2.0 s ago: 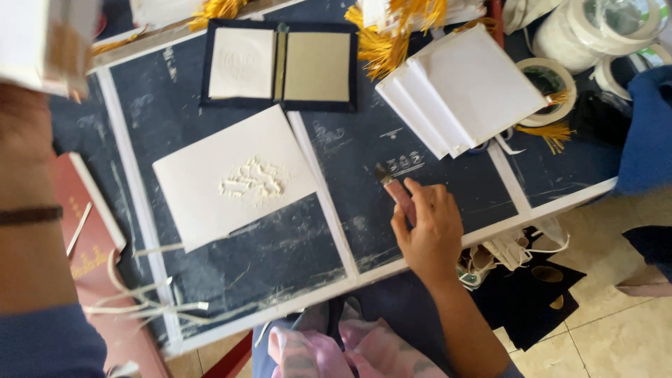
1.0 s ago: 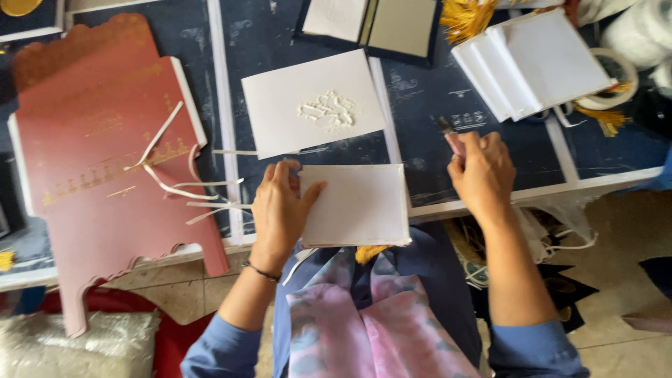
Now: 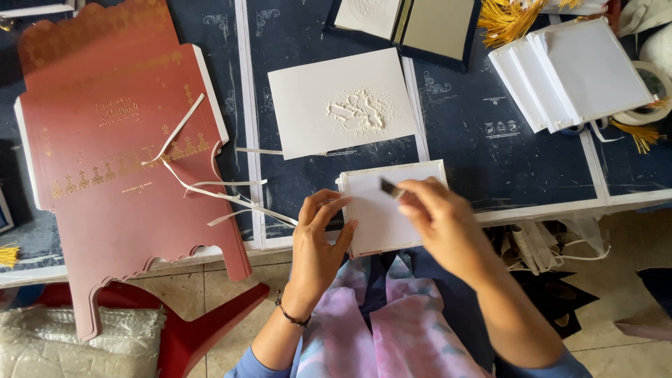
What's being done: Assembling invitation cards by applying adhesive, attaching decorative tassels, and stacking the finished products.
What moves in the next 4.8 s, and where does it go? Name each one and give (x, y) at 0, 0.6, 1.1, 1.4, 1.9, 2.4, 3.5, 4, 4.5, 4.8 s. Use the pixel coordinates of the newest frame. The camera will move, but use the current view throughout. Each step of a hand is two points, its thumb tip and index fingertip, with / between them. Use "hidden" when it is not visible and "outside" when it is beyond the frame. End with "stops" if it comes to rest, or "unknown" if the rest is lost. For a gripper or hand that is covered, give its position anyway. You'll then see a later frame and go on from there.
pink utility knife: (407, 200) (370, 196) (370, 195) (371, 193) (370, 193) (375, 191) (397, 200) (397, 202) (400, 190) (374, 168)
left hand: (354, 222)/(344, 196) (353, 221)/(349, 198) (353, 220)/(349, 198) (353, 222)/(349, 198) (347, 191)/(346, 171) (347, 178)/(349, 172) (345, 179)/(353, 175) (364, 169)/(364, 174) (359, 175)/(360, 177) (357, 172)/(357, 175)
right hand: (402, 201)/(398, 184) (369, 195)/(354, 173) (370, 194)/(354, 174) (370, 194)/(355, 172) (371, 196)/(356, 173) (373, 193)/(362, 171) (392, 212)/(387, 180) (391, 211)/(389, 191) (394, 198)/(393, 180) (371, 175)/(373, 165)

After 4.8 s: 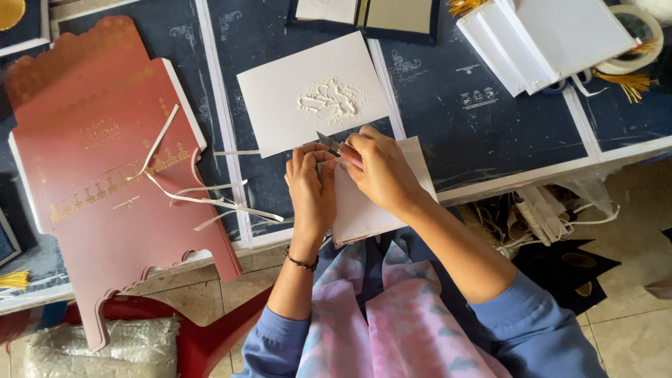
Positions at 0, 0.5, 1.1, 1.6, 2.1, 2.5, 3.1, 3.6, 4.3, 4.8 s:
pink utility knife: (350, 155) (337, 159) (350, 146) (407, 132) (427, 135) (413, 204) (409, 205) (432, 207) (442, 171) (434, 160)
white tape backing strip: hidden hidden (335, 158) (363, 149) (364, 150) (363, 153) (367, 149) hidden hidden hidden
left hand: (331, 162)/(332, 164) (335, 171)/(331, 159) (330, 165)/(331, 166) (327, 167)/(334, 165) (329, 166)/(333, 166) (340, 168)/(334, 164) (339, 176)/(340, 155) (397, 152)/(396, 138) (404, 153)/(404, 148) (405, 148)/(403, 149)
right hand: (348, 163)/(348, 153) (342, 159)/(349, 159) (359, 150)/(359, 148) (413, 138)/(410, 133) (410, 144)/(426, 132) (412, 206)/(404, 186) (414, 207)/(409, 188) (429, 223)/(418, 193) (443, 172)/(441, 150) (438, 170)/(427, 143)

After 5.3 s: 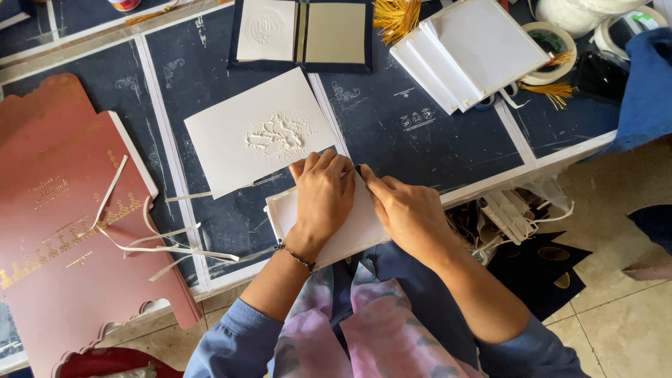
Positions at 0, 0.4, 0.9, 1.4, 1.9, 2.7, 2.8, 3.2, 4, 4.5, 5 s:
pink utility knife: (365, 178) (375, 187) (387, 198) (260, 262) (236, 246) (234, 240) (235, 238) (242, 233) (275, 192) (301, 189) (330, 186)
white tape backing strip: hidden hidden (303, 149) (292, 170) (244, 166) (231, 181) (242, 199) (280, 238) (274, 243) (193, 218) (187, 217)
left hand: (349, 174)/(349, 176) (349, 170)/(350, 173) (282, 168)/(274, 154) (276, 196)/(273, 190) (267, 189)/(262, 195) (263, 208)/(256, 215) (266, 216)/(258, 225) (272, 231)/(274, 230) (268, 230)/(269, 235) (209, 220)/(195, 218) (209, 223)/(170, 213)
right hand: (376, 196)/(361, 175) (375, 200)/(362, 174) (401, 181)/(392, 154) (320, 240)/(295, 226) (302, 224)/(281, 217) (292, 221)/(277, 212) (292, 221)/(279, 212) (293, 219)/(291, 207) (321, 178)/(322, 168) (349, 147)/(347, 127) (285, 153)/(278, 126)

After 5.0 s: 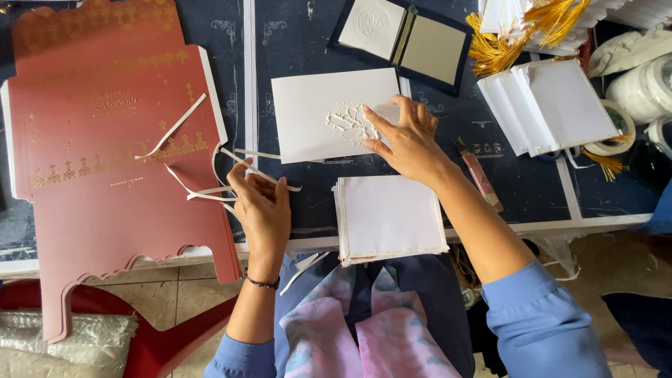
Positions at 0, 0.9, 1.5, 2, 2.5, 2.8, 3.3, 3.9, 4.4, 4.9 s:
white tape backing strip: (260, 172) (269, 176) stops
right hand: (367, 141)/(365, 114) (462, 159)/(428, 146) (461, 200)/(426, 176) (439, 204)/(413, 175) (371, 205)/(347, 178) (374, 208)/(352, 179) (368, 212)/(353, 184) (384, 163)/(377, 138) (376, 151)/(369, 136) (432, 154)/(414, 142)

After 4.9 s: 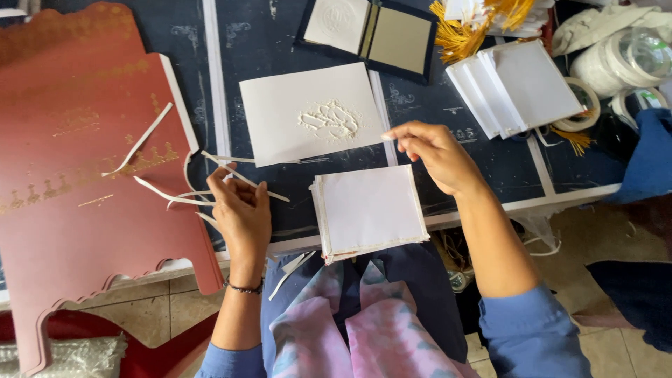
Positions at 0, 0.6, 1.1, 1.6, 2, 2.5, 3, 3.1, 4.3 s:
right hand: (402, 144)/(384, 134) (420, 195)/(400, 170) (401, 201)/(385, 172) (356, 207)/(330, 184) (328, 213)/(316, 183) (379, 202)/(387, 169) (351, 161)/(352, 134) (341, 158)/(346, 135) (377, 205)/(380, 168)

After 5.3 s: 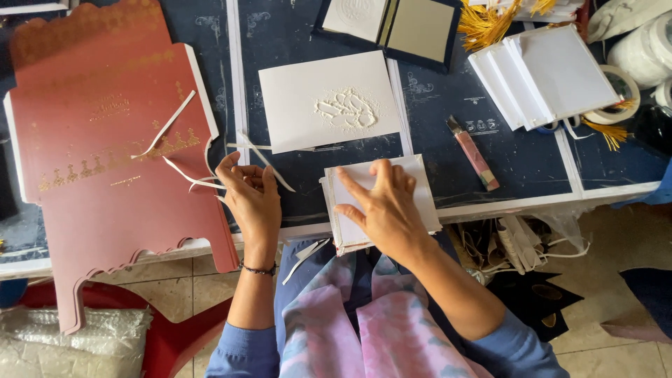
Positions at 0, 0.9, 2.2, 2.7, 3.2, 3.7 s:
left hand: (263, 173)/(239, 156) (269, 178)/(254, 163) outside outside outside outside
right hand: (340, 206)/(344, 174) (399, 191)/(406, 158) (450, 163)/(444, 153) (449, 163)/(442, 156) (447, 161)/(439, 161) (447, 162)/(439, 162)

